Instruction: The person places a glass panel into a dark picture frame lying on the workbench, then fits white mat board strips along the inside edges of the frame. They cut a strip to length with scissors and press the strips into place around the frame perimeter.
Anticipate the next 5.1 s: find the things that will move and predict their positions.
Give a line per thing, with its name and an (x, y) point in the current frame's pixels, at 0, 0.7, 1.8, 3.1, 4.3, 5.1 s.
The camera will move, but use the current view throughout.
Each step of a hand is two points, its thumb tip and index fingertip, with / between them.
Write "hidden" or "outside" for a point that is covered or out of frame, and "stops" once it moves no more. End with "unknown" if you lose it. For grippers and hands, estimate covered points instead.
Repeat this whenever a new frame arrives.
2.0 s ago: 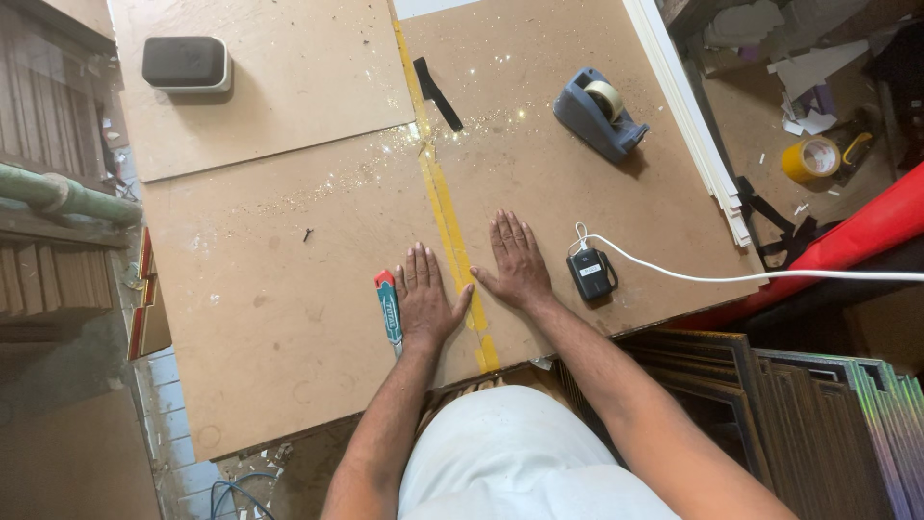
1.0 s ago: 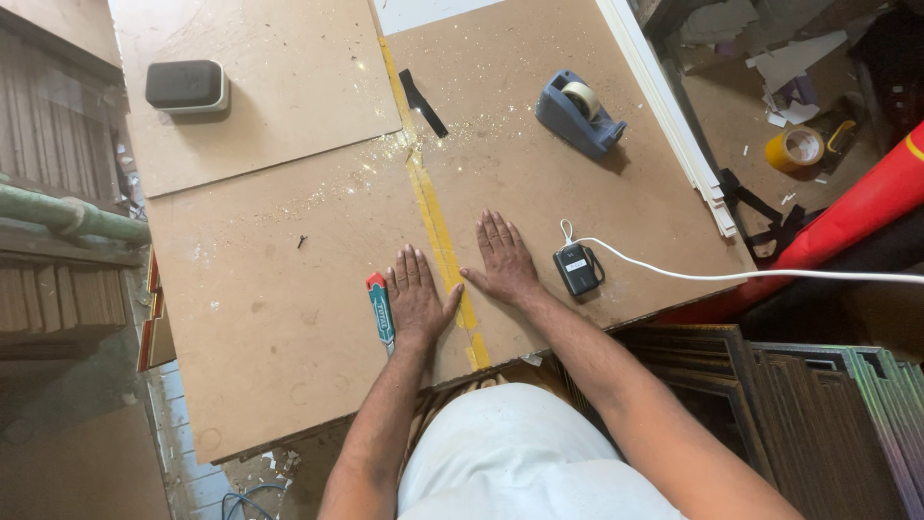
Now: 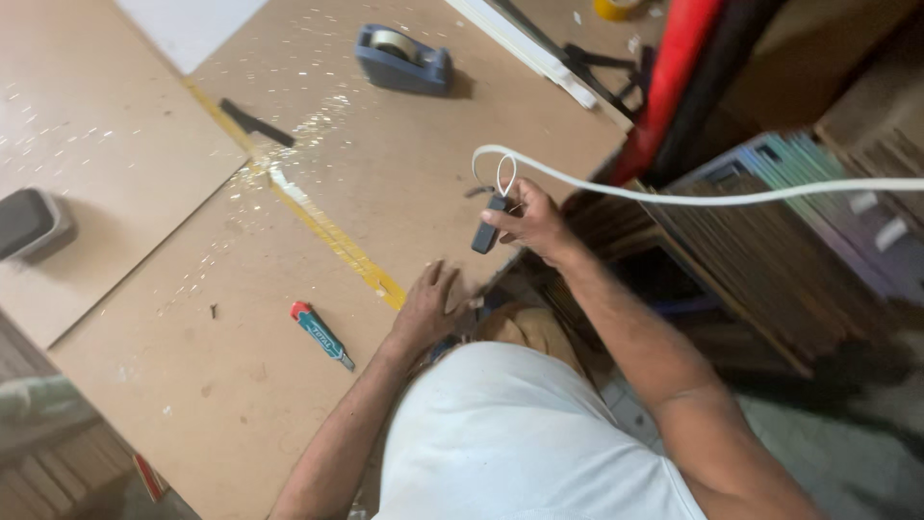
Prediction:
black power bank with white cable: (491, 224) outside outside hidden hidden hidden
left hand: (475, 305)/(457, 264) outside outside outside outside (559, 471)/(563, 463)
right hand: (482, 213)/(493, 182) outside outside outside outside outside/(608, 499)

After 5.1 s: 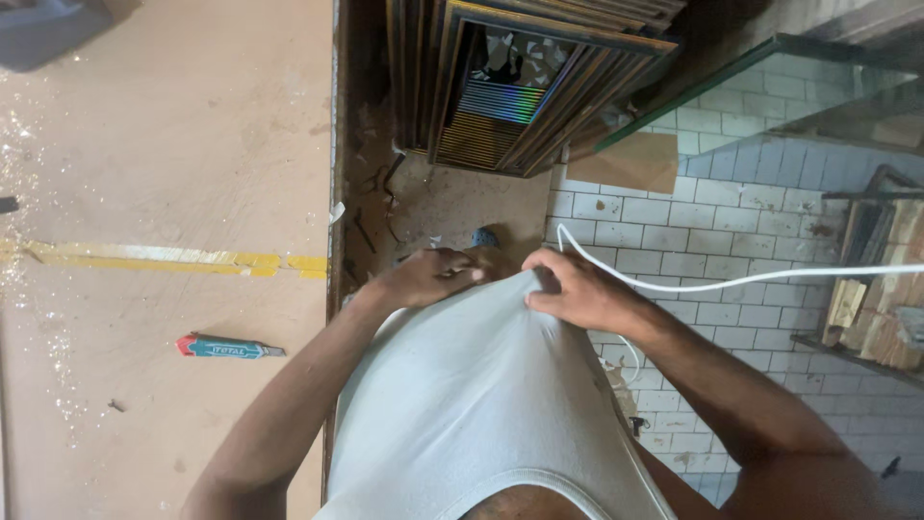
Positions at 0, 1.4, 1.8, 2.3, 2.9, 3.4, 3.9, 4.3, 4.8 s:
left hand: (474, 284)/(480, 276) (540, 161)/(536, 169) (550, 80)/(556, 71) (527, 179)/(526, 172) (537, 117)/(531, 123) (551, 80)/(551, 80) (571, 152)/(542, 147) (579, 151)/(558, 146) (603, 155)/(590, 145)
right hand: (527, 302)/(527, 272) (550, 155)/(550, 179) (559, 147)/(546, 126) (554, 146)/(559, 134) (532, 146)/(525, 151) (529, 149)/(520, 127) (555, 141)/(545, 139) (561, 132)/(565, 157) (543, 113)/(534, 134)

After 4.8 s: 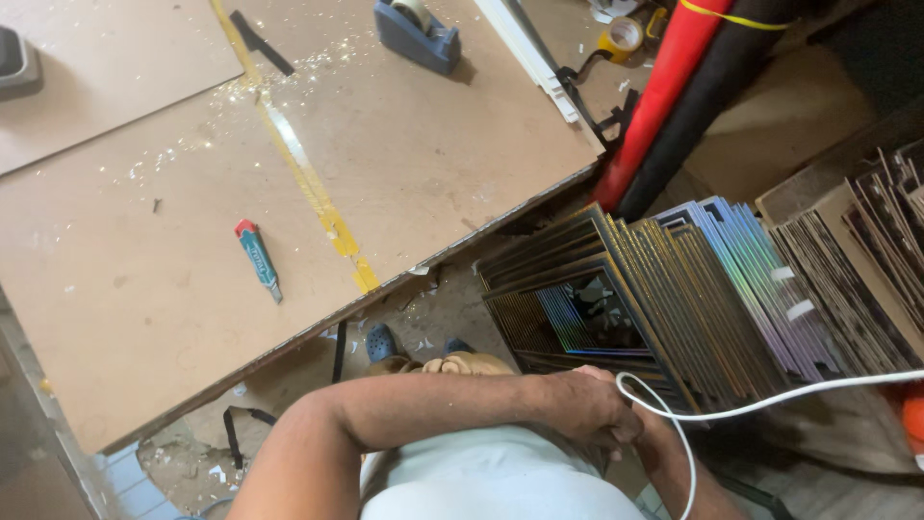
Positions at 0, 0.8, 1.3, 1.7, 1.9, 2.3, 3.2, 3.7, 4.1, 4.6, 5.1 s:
black power bank with white cable: hidden (548, 412) (531, 412) (517, 408) hidden hidden hidden hidden hidden hidden hidden
teal and red utility knife: (258, 259) (258, 259) (258, 259) (258, 259) (258, 259) (258, 259) (258, 259) (258, 259) (258, 259) (276, 249) (312, 255)
left hand: (613, 458)/(611, 442) (522, 418)/(528, 421) (521, 388)/(517, 379) (510, 390)/(516, 383) (498, 399)/(503, 393) (470, 406)/(474, 403) (495, 386)/(482, 390) (506, 373)/(497, 370) (395, 326)/(391, 324) (293, 270)/(270, 255) (317, 287)/(303, 271)
right hand: (599, 382)/(580, 385) (552, 423)/(550, 417) (541, 436)/(539, 416) (509, 417)/(516, 403) (492, 420)/(495, 400) (466, 422)/(484, 410) (496, 425)/(495, 419) (541, 392)/(526, 398) (544, 330)/(550, 334) (375, 290)/(378, 278) (534, 404)/(523, 397)

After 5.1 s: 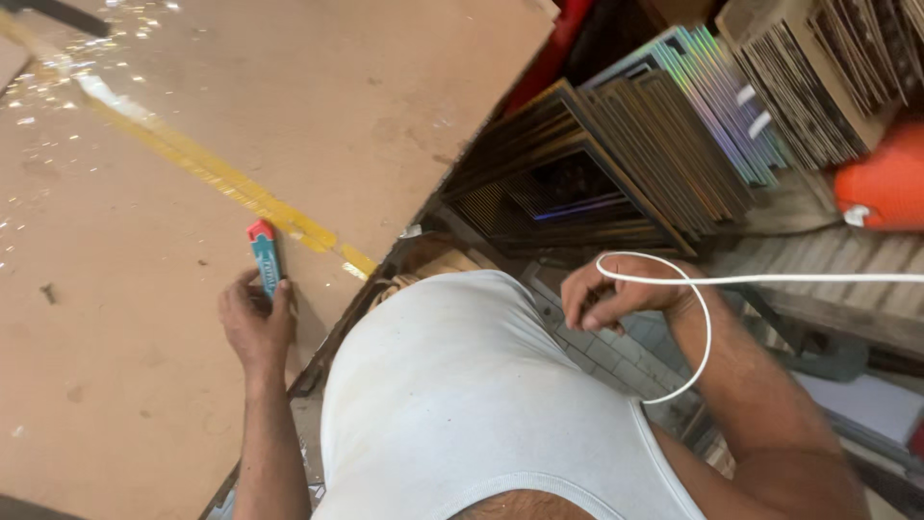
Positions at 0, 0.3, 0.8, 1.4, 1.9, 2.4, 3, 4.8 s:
left hand: (288, 286)/(261, 276) (280, 272)/(257, 277) (271, 268)/(250, 272) (271, 268)/(251, 272) (277, 268)/(258, 274) (282, 270)/(262, 276) (282, 272)/(262, 276) (271, 264)/(246, 269)
right hand: (590, 329)/(574, 324) (711, 431)/(688, 415) unknown

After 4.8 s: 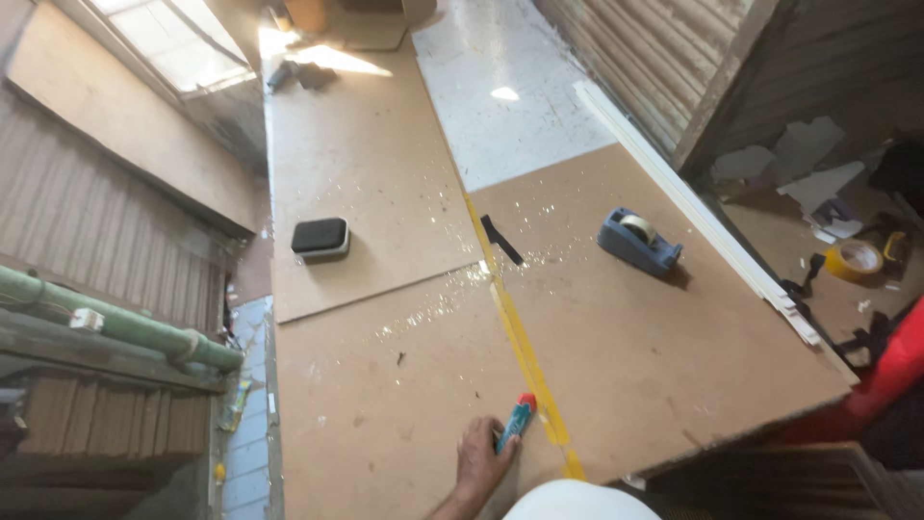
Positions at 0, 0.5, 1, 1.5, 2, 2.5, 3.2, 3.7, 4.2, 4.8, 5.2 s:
teal and red utility knife: (517, 423) (519, 424) (503, 423) (477, 408) (477, 408) (477, 408) (477, 408) (480, 397) (522, 391) (695, 337) (728, 341)
dark rectangular picture frame: hidden hidden outside outside outside outside (458, 393) (454, 398) (454, 398) (457, 403) (451, 389)
left hand: (515, 440)/(498, 431) (517, 443)/(501, 439) (505, 445)/(482, 440) (488, 454)/(450, 433) outside/(601, 510) outside (473, 507)/(473, 477) (491, 414)/(471, 399) (524, 408)/(511, 399) (532, 484)/(488, 457) (532, 500)/(511, 474)

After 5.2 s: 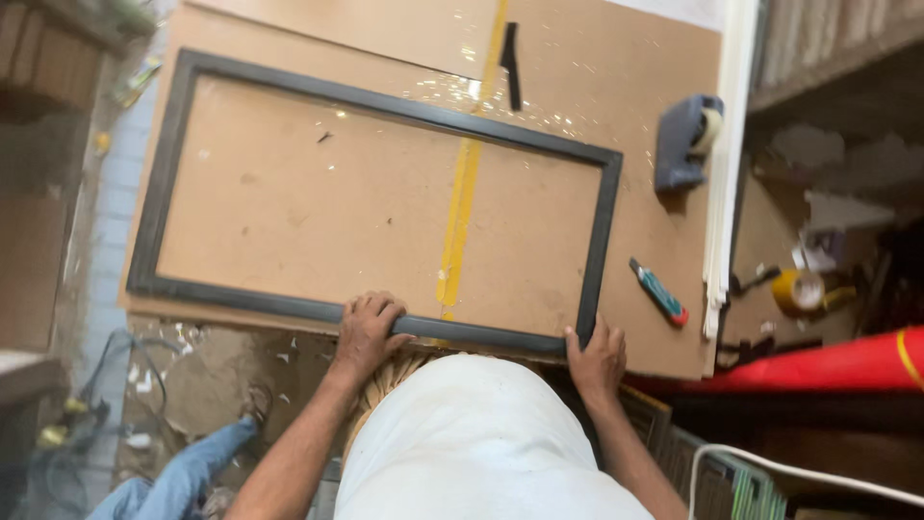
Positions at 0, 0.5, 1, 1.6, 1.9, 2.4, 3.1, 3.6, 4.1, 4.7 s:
dark rectangular picture frame: (383, 205) (413, 212) (578, 317) hidden hidden hidden hidden hidden hidden hidden
left hand: (410, 340)/(402, 312) (419, 349)/(424, 315) unknown
right hand: (573, 329)/(600, 316) (539, 409)/(569, 403) outside outside outside outside outside outside outside outside

